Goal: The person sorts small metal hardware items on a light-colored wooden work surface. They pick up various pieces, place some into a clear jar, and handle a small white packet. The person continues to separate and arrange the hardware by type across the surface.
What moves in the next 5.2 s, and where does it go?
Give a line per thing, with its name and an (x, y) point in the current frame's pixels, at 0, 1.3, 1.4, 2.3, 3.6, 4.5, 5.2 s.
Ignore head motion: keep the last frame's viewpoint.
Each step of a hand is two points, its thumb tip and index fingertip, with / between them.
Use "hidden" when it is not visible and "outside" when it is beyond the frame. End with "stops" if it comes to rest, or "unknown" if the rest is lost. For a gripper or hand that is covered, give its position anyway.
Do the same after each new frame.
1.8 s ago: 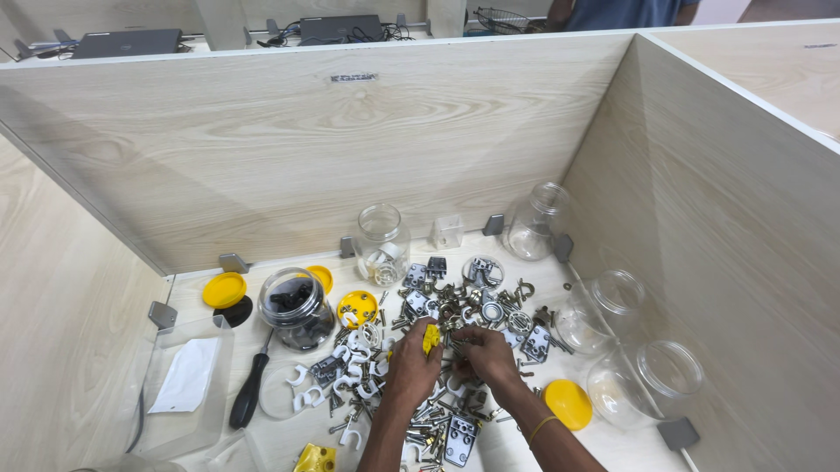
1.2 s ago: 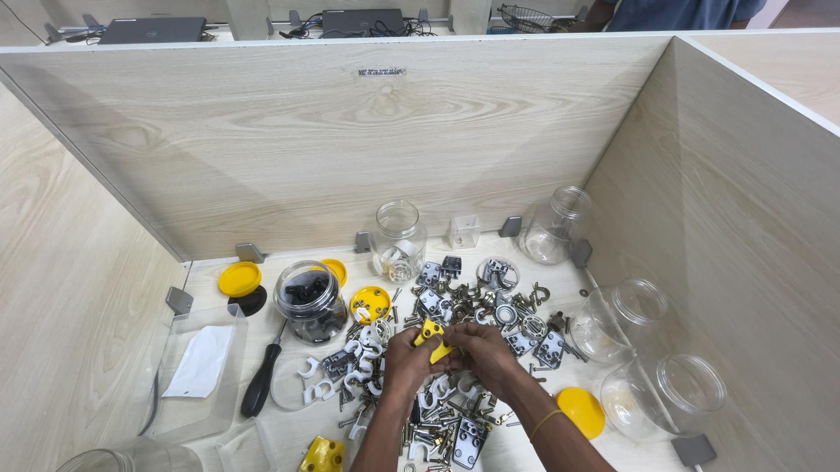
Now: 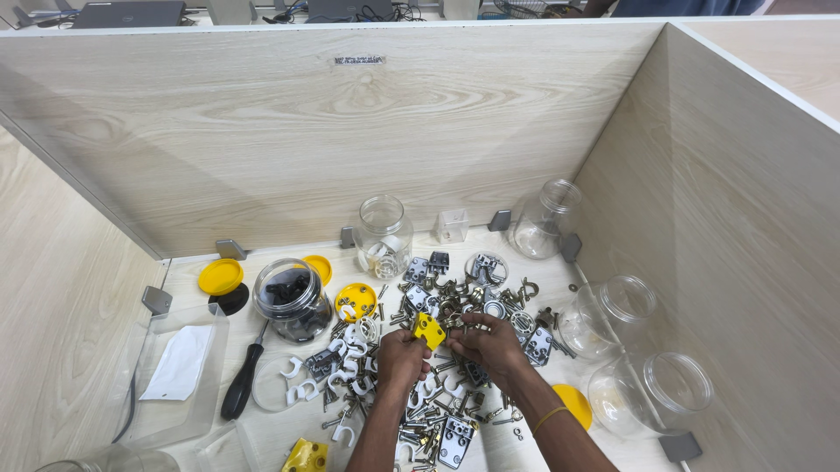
yellow plastic bracket with holes: (428, 330) (435, 342) (439, 344) (425, 337) stops
left hand: (423, 339)/(425, 340) (443, 337)/(442, 326) (449, 341)/(448, 331) (552, 325)/(542, 301) (484, 359)/(476, 343) (463, 352)/(464, 352) (469, 355)/(461, 345)
right hand: (467, 337)/(463, 320) (463, 336)/(470, 318) (464, 334)/(469, 318) (582, 284)/(591, 273) (502, 346)/(502, 331) (477, 336)/(472, 330) (474, 323)/(478, 320)

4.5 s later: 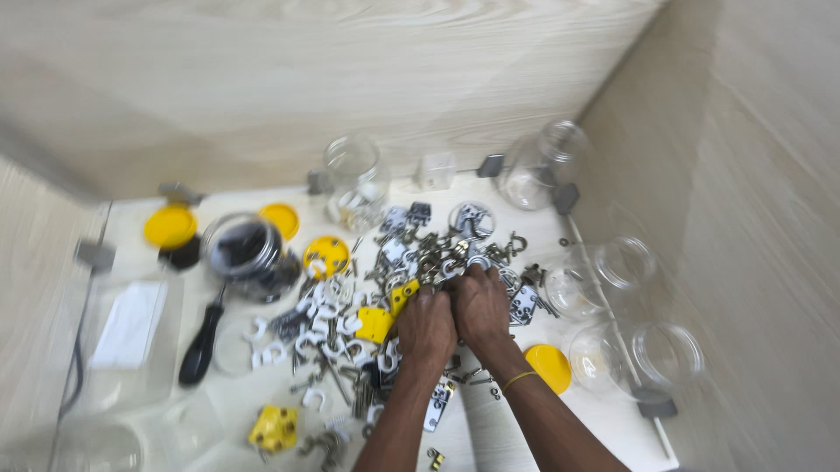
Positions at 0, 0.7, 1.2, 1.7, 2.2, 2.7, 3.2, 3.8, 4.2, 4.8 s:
left hand: (439, 311)/(441, 310) (446, 313)/(438, 303) (436, 300)/(435, 283) (429, 293)/(425, 289) (430, 279)/(420, 278) (502, 250)/(507, 250) (558, 262)/(555, 249) (607, 278)/(604, 235) (610, 296)/(608, 238) (475, 302)/(462, 297)
right hand: (454, 294)/(449, 287) (450, 281)/(455, 277) (452, 288)/(458, 272) (445, 281)/(447, 274) (455, 263)/(456, 255) (517, 259)/(516, 246) (585, 268)/(582, 258) (630, 254)/(628, 246) (637, 249)/(639, 240) (522, 253)/(525, 242)

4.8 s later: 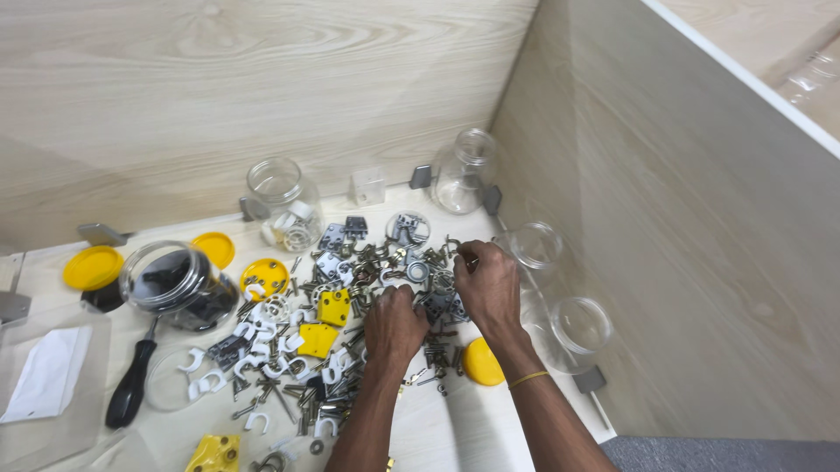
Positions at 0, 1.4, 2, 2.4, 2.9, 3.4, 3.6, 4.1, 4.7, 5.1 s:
small bunch of metal screws: hidden hidden hidden hidden (379, 305) (366, 310) (371, 313) (394, 306) (432, 294) (466, 263)
left hand: (421, 309)/(410, 305) (408, 310)/(405, 297) (413, 304)/(408, 294) (394, 264)/(409, 271) (380, 290)/(392, 285) (362, 297)/(369, 293) (371, 294)/(376, 293) (400, 290)/(402, 282) (437, 273)/(448, 269) (494, 263)/(491, 268)
right hand: (460, 260)/(462, 250) (419, 278)/(421, 260) (422, 276)/(426, 261) (401, 289)/(398, 275) (390, 291)/(393, 275) (396, 305)/(398, 286) (381, 297)/(382, 286) (412, 279)/(404, 279) (465, 246)/(469, 252) (518, 238)/(521, 233)

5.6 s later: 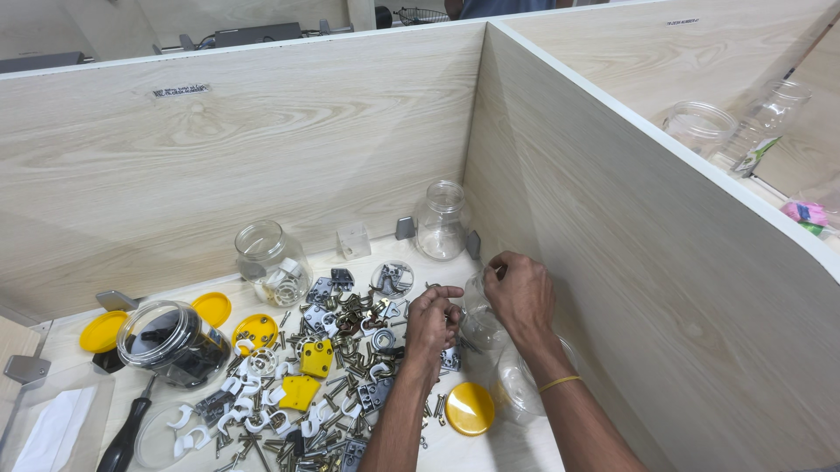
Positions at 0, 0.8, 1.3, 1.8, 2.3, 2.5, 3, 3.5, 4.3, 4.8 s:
small bunch of metal screws: (434, 291) hidden hidden (473, 303) (462, 303) (459, 307) (443, 283) (439, 283) (414, 337) hidden
left hand: (448, 303)/(461, 295) (451, 297)/(436, 255) (472, 290)/(458, 259) (470, 313)/(488, 293) (472, 308)/(473, 284) (473, 308)/(476, 287) (457, 276)/(444, 274) (465, 268)/(454, 271) (418, 311)/(420, 312) (322, 331)/(315, 337)
right hand: (489, 271)/(492, 267) (446, 291)/(454, 286) (475, 255)/(467, 258) (502, 277)/(510, 273) (506, 275)/(506, 265) (503, 273)/(505, 265) (471, 283)/(473, 275) (482, 264)/(485, 261) (472, 260)/(476, 254) (378, 318)/(387, 304)

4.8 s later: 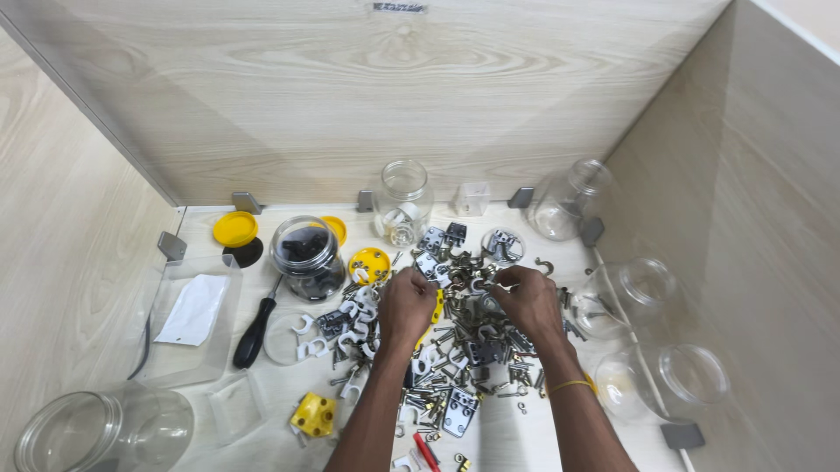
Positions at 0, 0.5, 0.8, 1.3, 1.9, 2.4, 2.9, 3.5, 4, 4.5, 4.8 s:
left hand: (432, 286)/(423, 290) (410, 277)/(397, 269) (411, 260)/(408, 259) (421, 271)/(414, 267) (518, 257)/(514, 254) (628, 249)/(633, 254) (648, 255)/(651, 287) (602, 276)/(595, 295) (540, 276)/(536, 292) (408, 251)/(414, 240) (411, 265)/(420, 257)
right hand: (493, 288)/(501, 276) (464, 266)/(469, 262) (458, 264)/(462, 258) (461, 265)/(467, 259) (517, 245)/(513, 244) (658, 268)/(647, 258) (683, 267)/(667, 258) (659, 272)/(655, 268) (615, 254)/(615, 251) (512, 248)/(515, 245) (497, 254)/(499, 251)

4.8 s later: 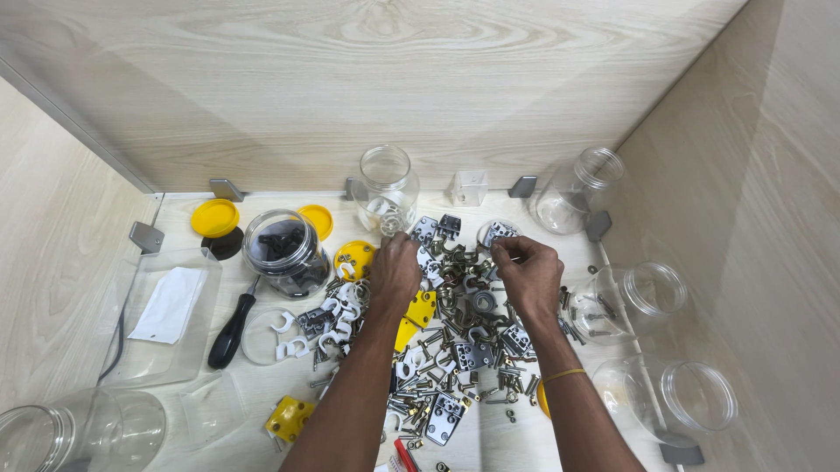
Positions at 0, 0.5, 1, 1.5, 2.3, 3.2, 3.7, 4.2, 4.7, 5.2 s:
left hand: (406, 258)/(415, 249) (397, 257)/(399, 256) (401, 264)/(394, 255) (485, 266)/(483, 253) (567, 274)/(566, 261) (630, 269)/(628, 260) (645, 266)/(637, 256) (598, 273)/(595, 270) (502, 287)/(498, 289) (416, 301)/(402, 288)
right hand: (496, 249)/(498, 245) (489, 250)/(490, 248) (490, 253)/(491, 249) (481, 255)/(486, 249) (601, 246)/(597, 256) (670, 257)/(672, 253) (661, 258)/(660, 252) (661, 259)/(665, 253) (544, 281)/(552, 277) (474, 297)/(481, 293)

